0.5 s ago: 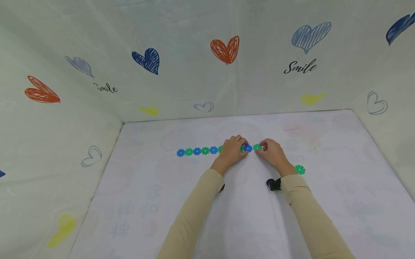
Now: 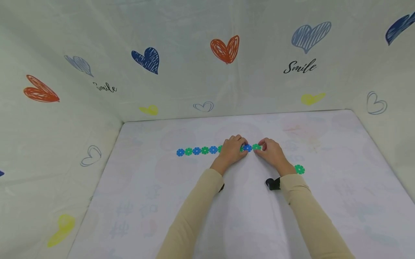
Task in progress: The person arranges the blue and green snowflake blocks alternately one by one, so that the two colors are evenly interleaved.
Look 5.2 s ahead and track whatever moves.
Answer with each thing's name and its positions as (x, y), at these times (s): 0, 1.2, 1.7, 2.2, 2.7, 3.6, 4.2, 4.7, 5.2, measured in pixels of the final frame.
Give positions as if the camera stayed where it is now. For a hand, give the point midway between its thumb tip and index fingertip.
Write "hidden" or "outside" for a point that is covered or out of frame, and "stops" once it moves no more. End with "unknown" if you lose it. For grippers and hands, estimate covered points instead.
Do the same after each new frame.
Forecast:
right hand: (257, 148) (257, 148) (259, 148) (267, 149) (281, 154) (297, 172) (300, 181) (297, 182) (296, 181)

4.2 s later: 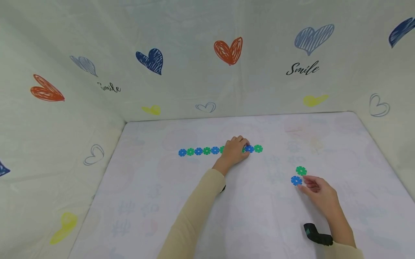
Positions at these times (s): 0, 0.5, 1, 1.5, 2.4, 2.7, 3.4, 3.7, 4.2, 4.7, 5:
left hand: (248, 149) (248, 149) (248, 149) (248, 149) (248, 149) (248, 148) (255, 147) (257, 148) stops

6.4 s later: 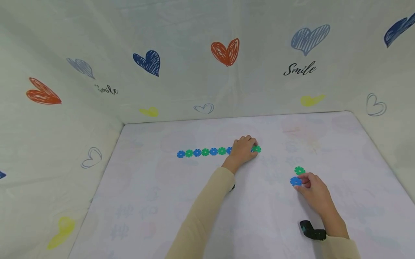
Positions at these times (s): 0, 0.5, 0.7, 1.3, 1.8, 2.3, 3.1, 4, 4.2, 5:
blue snowflake block: (296, 181) (290, 172) (284, 165) (272, 151) (269, 150) (267, 149) stops
right hand: (298, 184) (291, 173) (286, 165) (274, 151) (270, 150) (269, 149) (267, 149) (267, 149) (267, 149) (278, 149)

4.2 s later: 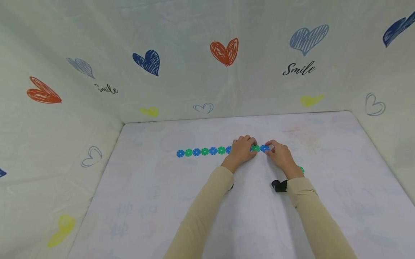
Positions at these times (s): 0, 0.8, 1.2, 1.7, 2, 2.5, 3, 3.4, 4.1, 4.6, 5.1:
left hand: (256, 148) (256, 149) (255, 148) (256, 148) (256, 148) (256, 149) (256, 148) (255, 149) (258, 147) (263, 148) (264, 149)
right hand: (266, 148) (277, 149) (289, 152) (300, 163) (304, 168) (303, 174) stops

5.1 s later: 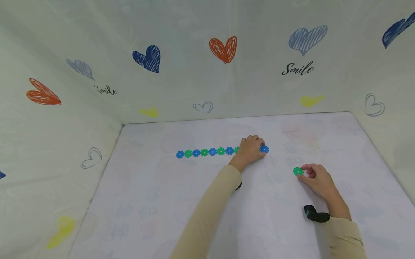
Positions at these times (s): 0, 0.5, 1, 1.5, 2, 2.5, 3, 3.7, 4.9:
green snowflake block: (298, 171) (298, 171) (299, 170) (298, 167) (285, 157) (277, 150) (275, 149) stops
right hand: (301, 174) (300, 174) (301, 173) (301, 169) (287, 157) (279, 150) (277, 148) stops

